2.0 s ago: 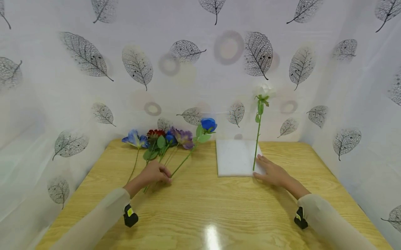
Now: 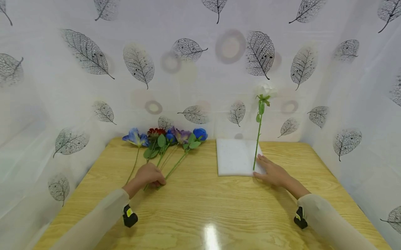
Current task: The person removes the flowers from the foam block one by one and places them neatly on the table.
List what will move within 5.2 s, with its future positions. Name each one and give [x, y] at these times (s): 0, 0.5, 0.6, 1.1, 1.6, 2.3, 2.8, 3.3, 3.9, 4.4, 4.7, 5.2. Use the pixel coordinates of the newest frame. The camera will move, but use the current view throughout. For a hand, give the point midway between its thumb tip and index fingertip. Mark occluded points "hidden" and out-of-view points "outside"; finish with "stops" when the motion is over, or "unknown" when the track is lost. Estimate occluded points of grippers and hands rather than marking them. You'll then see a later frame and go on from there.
left hand: [163, 185] [161, 185] [161, 185] [156, 188] [156, 187] [158, 186] [159, 185] [160, 181] [175, 173] [206, 161] [225, 159] [245, 158]

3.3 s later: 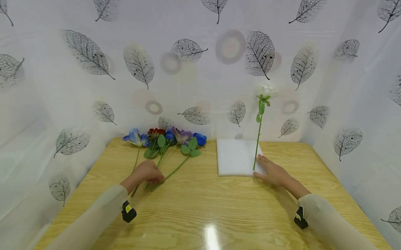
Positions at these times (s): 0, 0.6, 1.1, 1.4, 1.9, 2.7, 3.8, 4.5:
left hand: [161, 182] [175, 173] [206, 161] [225, 159] [245, 158] [255, 161] stops

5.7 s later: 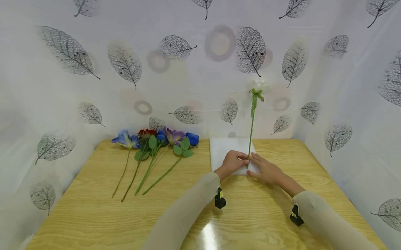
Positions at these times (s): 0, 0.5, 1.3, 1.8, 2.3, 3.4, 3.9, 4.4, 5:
white rose with green stem: [253, 119] [252, 118] [242, 119] [230, 124] [214, 132] [197, 149] [197, 154] [194, 157] [183, 159]
left hand: [250, 160] [247, 159] [229, 159] [213, 164] [196, 170] [176, 182] [174, 187] [172, 190] [164, 191]

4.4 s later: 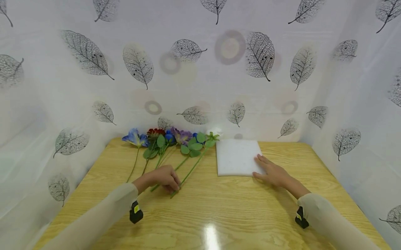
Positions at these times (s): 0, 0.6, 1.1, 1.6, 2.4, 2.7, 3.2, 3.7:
white rose with green stem: [201, 156] [191, 158] [189, 158] [195, 158] [195, 158] [195, 157] [195, 158] hidden
left hand: [179, 188] [171, 189] [168, 189] [171, 188] [164, 183] [164, 185] [167, 187] unknown

